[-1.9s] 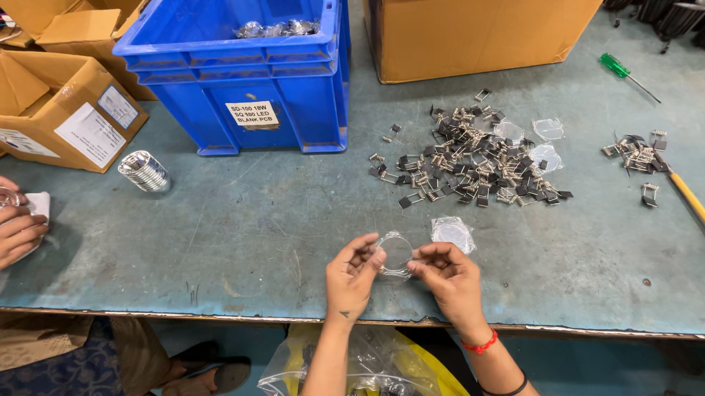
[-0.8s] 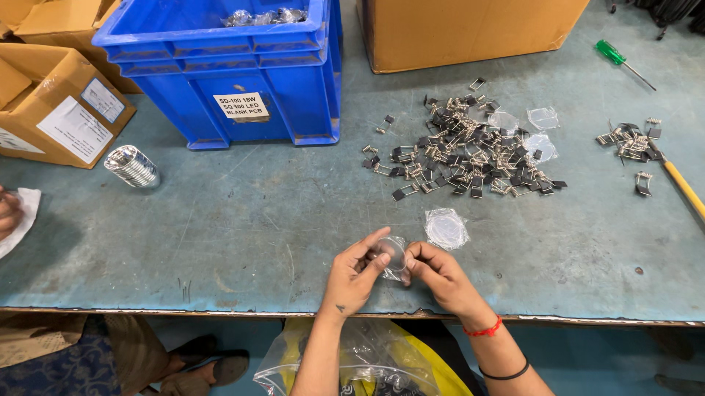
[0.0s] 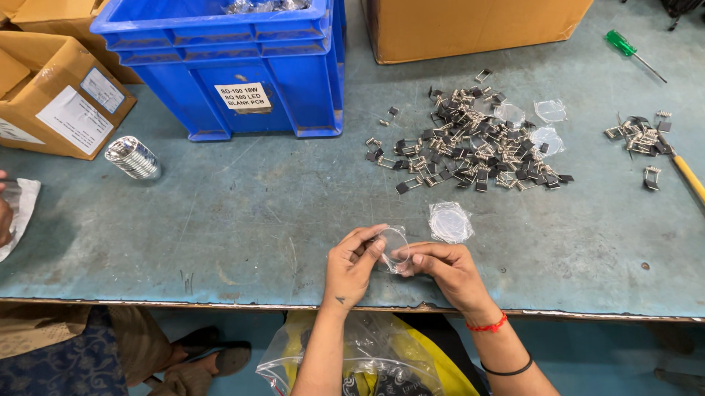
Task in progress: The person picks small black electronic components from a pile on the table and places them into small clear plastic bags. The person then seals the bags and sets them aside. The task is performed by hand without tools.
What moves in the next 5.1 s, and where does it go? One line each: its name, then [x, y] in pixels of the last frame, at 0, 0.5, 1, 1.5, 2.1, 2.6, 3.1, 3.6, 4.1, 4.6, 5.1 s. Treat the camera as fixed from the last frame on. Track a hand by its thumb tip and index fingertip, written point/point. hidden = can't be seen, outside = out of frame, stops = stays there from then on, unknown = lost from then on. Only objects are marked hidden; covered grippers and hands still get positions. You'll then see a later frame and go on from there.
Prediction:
clear round plastic disc: [393, 247] [392, 248] [396, 251] [395, 254] [402, 244] [414, 245] [403, 246] [388, 245] [406, 252] [393, 251] [358, 239]
clear plastic film wrapper: [394, 250] [393, 251] [398, 251] [402, 255] [404, 244] [417, 241] [406, 246] [390, 245] [408, 250] [401, 253] [416, 244]
left hand: [384, 244]/[387, 228] [382, 245]/[385, 229] [409, 270]/[400, 230] [395, 265]/[398, 233] [395, 252]/[388, 232] [401, 253]/[397, 247] [396, 254]/[394, 241] [386, 244]/[387, 238] [410, 268]/[407, 251] [385, 248]/[383, 242] [348, 246]/[344, 244]
right hand: [419, 257]/[404, 254] [417, 257]/[407, 258] [407, 269]/[407, 264] [427, 249]/[423, 253] [417, 246]/[418, 241] [442, 234]/[439, 234] [423, 238]/[421, 236] [411, 248]/[406, 245] [417, 248]/[411, 248] [419, 252]/[411, 258] [446, 239]/[438, 245]

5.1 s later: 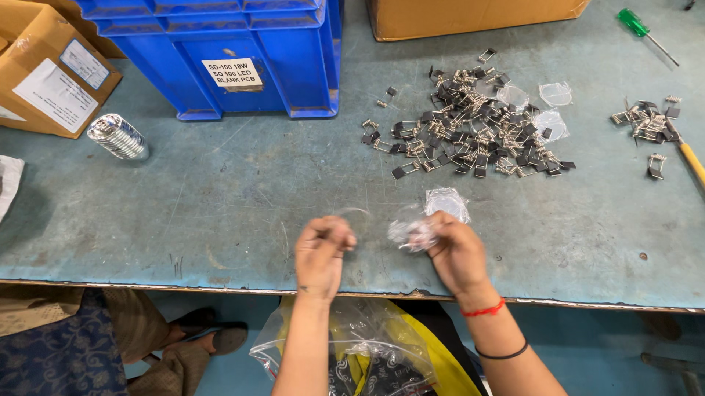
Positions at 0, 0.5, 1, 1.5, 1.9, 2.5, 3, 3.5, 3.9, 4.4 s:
clear round plastic disc: [350, 225] [308, 211] [307, 223] [270, 243] [283, 241] hidden hidden hidden hidden hidden
clear plastic film wrapper: [411, 231] [412, 284] hidden hidden hidden hidden hidden hidden hidden hidden
clear round plastic disc: [446, 206] [446, 206] [446, 206] [446, 206] [442, 207] [402, 229] [379, 241] [376, 243] [379, 241] [369, 241]
clear plastic film wrapper: [446, 206] [446, 206] [446, 206] [446, 206] [442, 207] [401, 229] [379, 241] [376, 243] [380, 241] [370, 242]
left hand: [340, 232]/[336, 230] [297, 209]/[298, 208] [299, 219]/[301, 204] [245, 227]/[259, 225] [272, 230]/[280, 227] [383, 247]/[375, 235] [371, 242]/[371, 236] [374, 241]/[373, 235] [377, 239]/[375, 233] [373, 235]/[370, 224]
right hand: [441, 226]/[433, 233] [433, 309]/[438, 306] outside/[376, 367] [443, 234]/[459, 206] [436, 230]/[444, 219] [418, 225]/[418, 222] [390, 247]/[391, 232] [392, 246]/[394, 238] [392, 246]/[396, 240] [379, 259]/[381, 249]

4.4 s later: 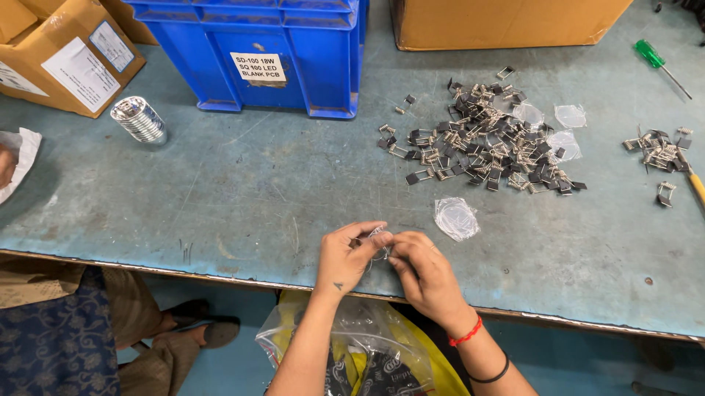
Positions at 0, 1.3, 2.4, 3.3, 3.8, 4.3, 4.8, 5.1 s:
clear round plastic disc: hidden hidden hidden [317, 233] [334, 229] [337, 225] [348, 228] [342, 231]
clear round plastic disc: [379, 243] [391, 239] [333, 232] [329, 210] [347, 220] [331, 205] [339, 208] [332, 214]
clear plastic film wrapper: [380, 244] [393, 244] outside hidden hidden hidden hidden hidden
clear round plastic disc: [455, 219] [455, 219] [455, 219] [455, 219] [455, 219] [457, 215] [469, 194] [464, 195]
clear plastic film wrapper: [455, 219] [455, 219] [455, 219] [455, 219] [455, 219] [457, 215] [469, 194] [464, 195]
left hand: [387, 236]/[384, 225] [380, 228]/[383, 220] [316, 222]/[323, 232] [293, 191]/[325, 190] [314, 188]/[339, 188] [316, 191]/[333, 183] [339, 199]/[342, 187] [326, 195]/[332, 198]
right hand: [393, 260]/[396, 250] [413, 246]/[402, 246] [393, 395]/outside [483, 241]/[487, 232] [453, 233]/[472, 205] [450, 239]/[447, 205] [477, 191]/[478, 189] [481, 193]/[479, 178]

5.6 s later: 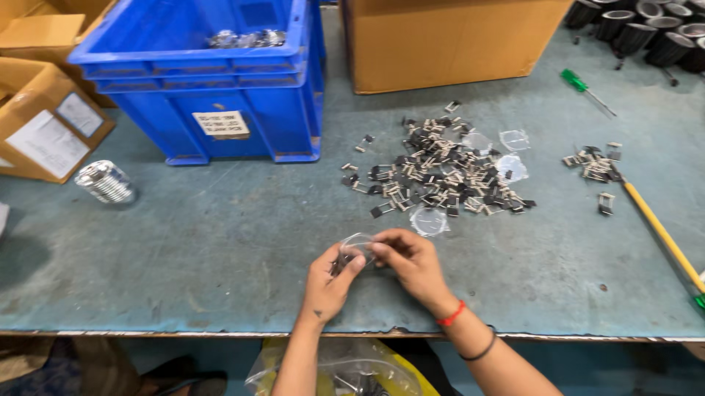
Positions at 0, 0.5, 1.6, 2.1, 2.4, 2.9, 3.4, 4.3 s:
left hand: [363, 261]/[362, 261] [360, 261]/[361, 258] [357, 261]/[362, 260] [358, 260]/[358, 258] [360, 261]/[361, 266] [345, 252]/[354, 250] [349, 256]/[350, 255] [352, 257]/[351, 257]
right hand: [380, 249]/[377, 240] [393, 250]/[391, 235] [391, 260]/[379, 252] [389, 258]/[380, 254] [388, 253]/[382, 250] [374, 273]/[372, 257] [384, 266]/[372, 257] [379, 267]/[376, 259]

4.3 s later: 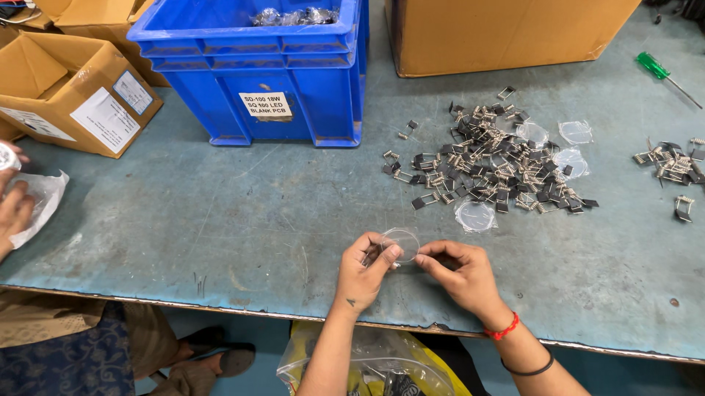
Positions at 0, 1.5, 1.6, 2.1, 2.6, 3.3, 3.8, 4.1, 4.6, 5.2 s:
clear round plastic disc: [400, 245] [404, 255] [412, 256] [411, 259] [400, 252] [382, 245] [393, 250] [402, 263] [360, 236] [335, 244]
clear plastic film wrapper: [400, 245] [404, 257] [412, 256] [411, 259] [403, 251] [401, 260] [407, 280] [414, 280] [449, 305] [391, 374]
left hand: [396, 249]/[393, 248] [404, 257]/[398, 257] [410, 261]/[402, 261] [412, 262]/[404, 264] [401, 250]/[399, 252] [372, 230]/[374, 233] [386, 241]/[385, 238] [409, 256]/[410, 253] [347, 226]/[356, 236] [335, 239]/[331, 228]
right hand: [423, 261]/[420, 252] [430, 256]/[426, 244] [432, 251]/[431, 244] [431, 252]/[433, 247] [411, 267]/[415, 257] [413, 278]/[417, 275] [411, 270]/[409, 258] [417, 265]/[410, 263] [459, 293]/[452, 299] outside/[388, 379]

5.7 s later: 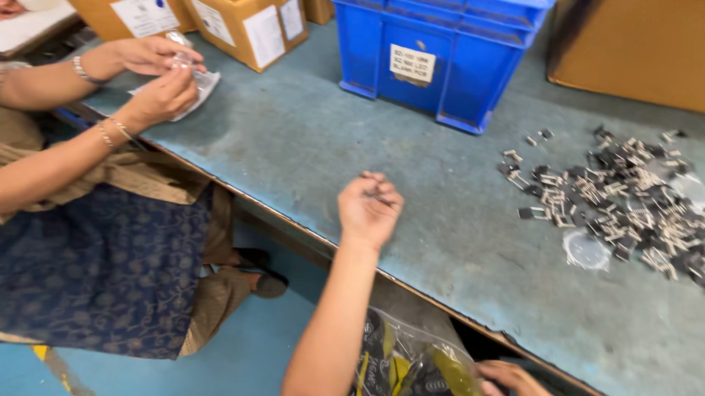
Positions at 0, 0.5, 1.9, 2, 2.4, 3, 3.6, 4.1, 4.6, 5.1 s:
clear round plastic disc: [378, 197] [381, 182] hidden hidden hidden hidden hidden hidden hidden hidden
clear disc in plastic film: [586, 249] [586, 249] [594, 250] [594, 250] [580, 254] [529, 252] [505, 268] [508, 274] [506, 270] [503, 277]
left hand: [369, 179]/[365, 176] [361, 162]/[372, 163] [506, 235]/[488, 240] [506, 235]/[488, 239] [505, 237]/[488, 241] [516, 262]/[509, 244] [506, 263]/[512, 254] [534, 292]/[536, 261] [518, 263]/[522, 253] [515, 270]/[518, 257]
right hand: [482, 380]/[478, 366] [532, 314]/[532, 312] [598, 258]/[632, 251] [599, 261]/[633, 257] [627, 260]/[626, 256] [569, 258]/[573, 252] [545, 277]/[537, 262] [547, 275]/[534, 270] [533, 275]/[543, 258] [537, 278]/[530, 273]

